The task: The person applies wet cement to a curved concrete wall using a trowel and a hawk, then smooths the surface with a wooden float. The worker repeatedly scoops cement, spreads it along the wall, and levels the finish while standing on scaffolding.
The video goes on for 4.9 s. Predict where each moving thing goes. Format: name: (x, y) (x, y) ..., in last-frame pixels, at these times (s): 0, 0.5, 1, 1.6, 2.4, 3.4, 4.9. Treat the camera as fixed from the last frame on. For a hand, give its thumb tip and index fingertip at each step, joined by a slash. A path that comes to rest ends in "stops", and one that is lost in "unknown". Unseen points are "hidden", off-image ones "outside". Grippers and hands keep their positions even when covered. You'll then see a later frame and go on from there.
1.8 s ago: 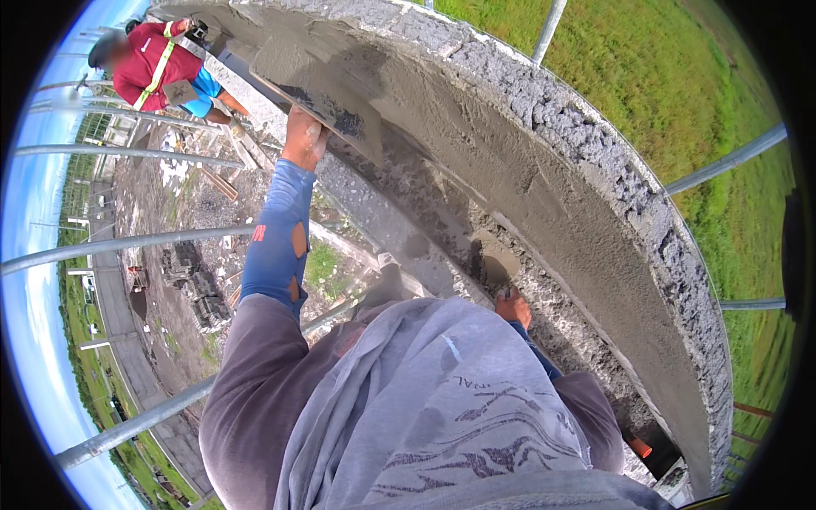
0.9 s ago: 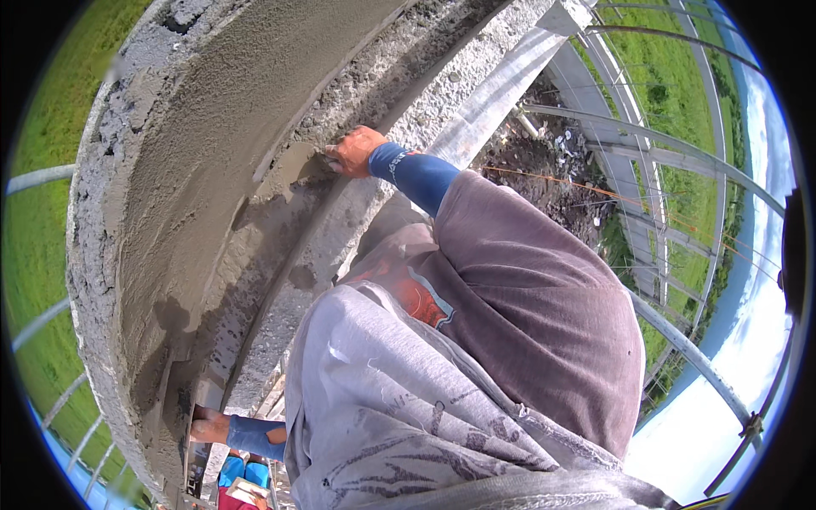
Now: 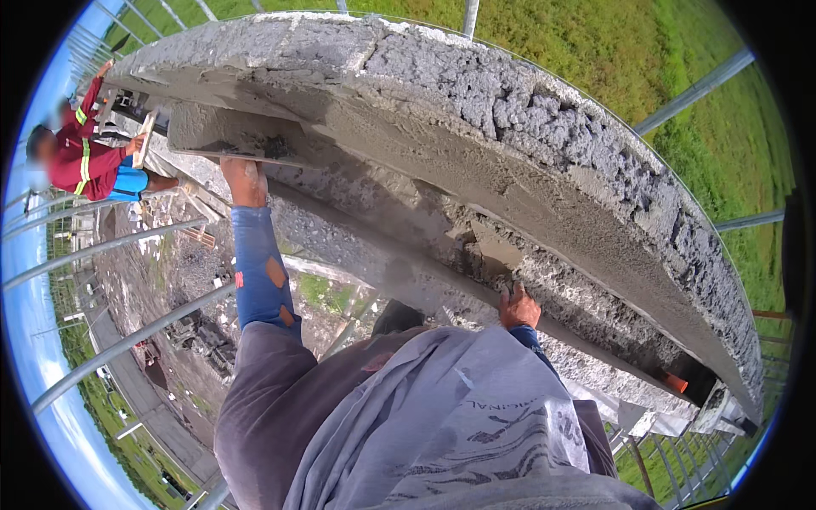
wooden float with handle: (236, 135) (276, 109) (317, 120) (424, 138) (434, 252) (278, 101) (399, 133)
metal trowel: (498, 251) (494, 254) (490, 253) (545, 275) (544, 272) (544, 276) (535, 274)
left hand: (247, 141)/(240, 130) (294, 122)/(279, 107) (334, 131)/(318, 115) (438, 159)/(422, 144) (457, 261)/(442, 235) (294, 112)/(278, 99) (411, 159)/(390, 135)
right hand: (505, 291)/(517, 285) (504, 287)/(515, 279) (501, 285)/(510, 276) (548, 308)/(557, 299) (548, 307)/(559, 297) (550, 312)/(562, 301) (544, 310)/(553, 299)

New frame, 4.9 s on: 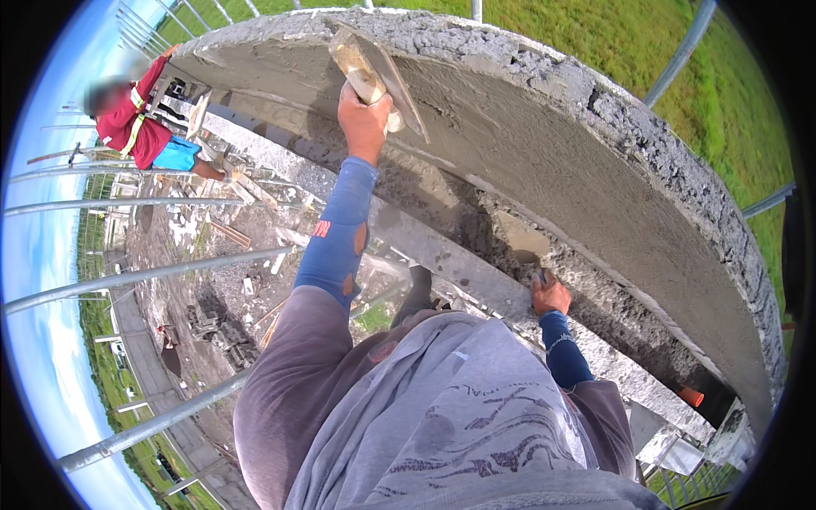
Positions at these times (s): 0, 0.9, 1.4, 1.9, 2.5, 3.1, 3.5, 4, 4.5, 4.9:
wooden float with handle: (377, 79) (530, 118) (443, 187) (417, 193) (435, 202) (435, 193) (439, 210) (384, 221) (385, 224) (390, 178)
metal trowel: (527, 242) (527, 242) (534, 244) (547, 258) (461, 202) (489, 243) (498, 74) (456, 105) (526, 116) (566, 224)
left hand: (386, 97)/(372, 81) (516, 146)/(501, 130) (444, 198)/(442, 178) (400, 190)/(418, 184) (429, 235)/(437, 218) (434, 205)/(448, 194) (427, 210)/(443, 201) (365, 217)/(382, 207) (369, 216)/(387, 208) (379, 175)/(379, 155)
right hand: (536, 279)/(547, 272) (536, 274)/(544, 269) (536, 273)/(547, 271) (535, 269)/(547, 253) (508, 229)/(515, 211) (528, 266)/(534, 241) (516, 157)/(534, 140) (470, 160)/(486, 152) (526, 181)/(532, 184) (566, 267)/(581, 254)

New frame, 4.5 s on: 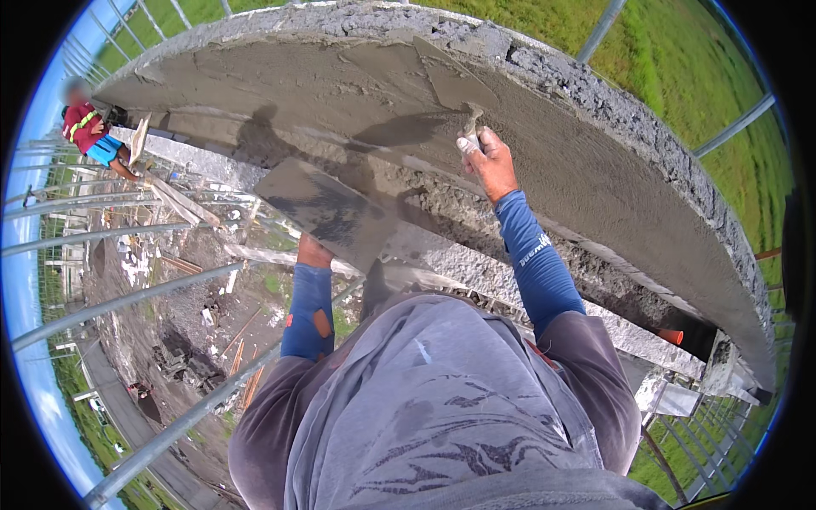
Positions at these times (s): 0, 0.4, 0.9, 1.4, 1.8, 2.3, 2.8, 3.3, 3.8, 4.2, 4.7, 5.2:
wooden float with handle: (329, 212) (328, 162) (326, 69) (432, 90) (570, 157) (408, 116) (224, 79) (239, 62) (292, 62) (370, 65) (524, 113) (552, 178)
metal trowel: (453, 84) (507, 187) (531, 231) (527, 235) (528, 237) (530, 236) (526, 221) (528, 224) (523, 223) (518, 220) (523, 218) (534, 243)
left hand: (312, 206)/(329, 196) (317, 159)/(316, 142) (335, 81)/(313, 61) (437, 107)/(414, 86) (553, 178)/(541, 156) (419, 134)/(396, 118) (233, 79)/(217, 75) (222, 55)/(224, 56) (269, 51)/(274, 52) (348, 53)/(348, 56) (519, 101)/(517, 108) (556, 175)/(560, 183)
right hand: (459, 143)/(466, 147) (514, 227)/(527, 213) (531, 251)/(540, 242) (527, 252)/(535, 243) (528, 250)/(536, 242) (529, 250)/(539, 242) (534, 258)/(544, 250) (534, 260)/(543, 253) (529, 255)/(537, 248) (525, 254)/(532, 246) (526, 251)/(533, 245) (532, 250)/(537, 249)

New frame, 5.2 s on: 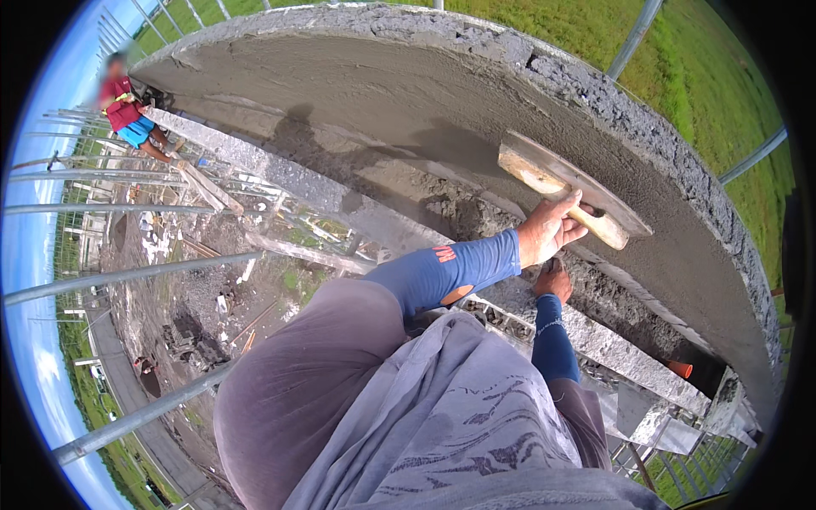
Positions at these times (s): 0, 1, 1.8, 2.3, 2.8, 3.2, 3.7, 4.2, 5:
wooden float with handle: (570, 191) (322, 70) (572, 164) (471, 98) (417, 139) (289, 92) (280, 61) (393, 116) (389, 105)
metal trowel: (551, 260) (545, 240) (553, 251) (544, 237) stops
left hand: (573, 188)/(578, 197) (306, 58)/(320, 70) (584, 179)/(587, 181) (465, 94)/(476, 106) (410, 133)/(417, 141) (274, 87)/(287, 89) (260, 54)/(269, 57) (378, 105)/(388, 113) (381, 98)/(387, 105)

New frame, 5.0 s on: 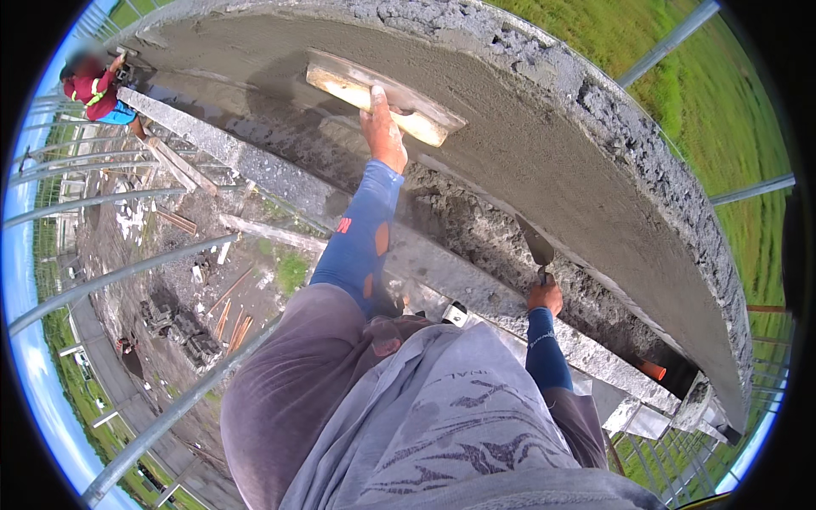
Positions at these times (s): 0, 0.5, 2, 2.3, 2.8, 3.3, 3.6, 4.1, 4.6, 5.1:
wooden float with handle: (385, 98) (498, 161) (437, 154) (543, 182) (446, 94) (434, 151) (490, 142) (295, 73) (460, 164) (376, 81)
left hand: (376, 91)/(382, 96) (500, 161)/(503, 169) (426, 146)/(443, 151) (553, 193)/(554, 195) (440, 96)/(446, 106) (425, 143)/(441, 151) (501, 151)/(499, 150) (282, 66)/(291, 71) (449, 157)/(467, 165) (377, 82)/(379, 83)

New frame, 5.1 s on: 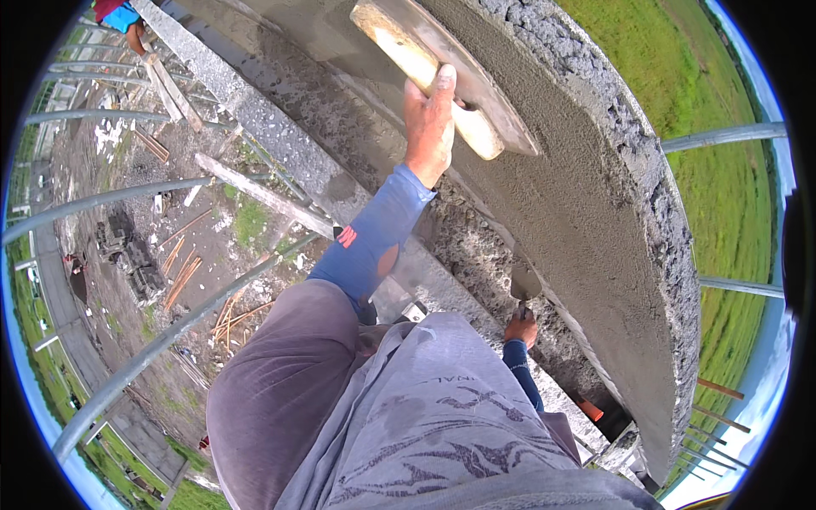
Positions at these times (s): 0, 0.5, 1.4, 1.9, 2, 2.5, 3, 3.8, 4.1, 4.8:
wooden float with handle: (444, 74) (353, 75) (340, 92) (410, 156) (407, 146) (332, 61) (250, 34) (449, 179) (417, 119) outside
left hand: (448, 77)/(443, 76) (346, 65)/(342, 66) (341, 85)/(342, 85) (408, 154)/(408, 153) (406, 141)/(406, 142) (330, 57)/(328, 54) (247, 27)/(250, 21) (451, 179)/(452, 176) (416, 118)/(416, 117) outside

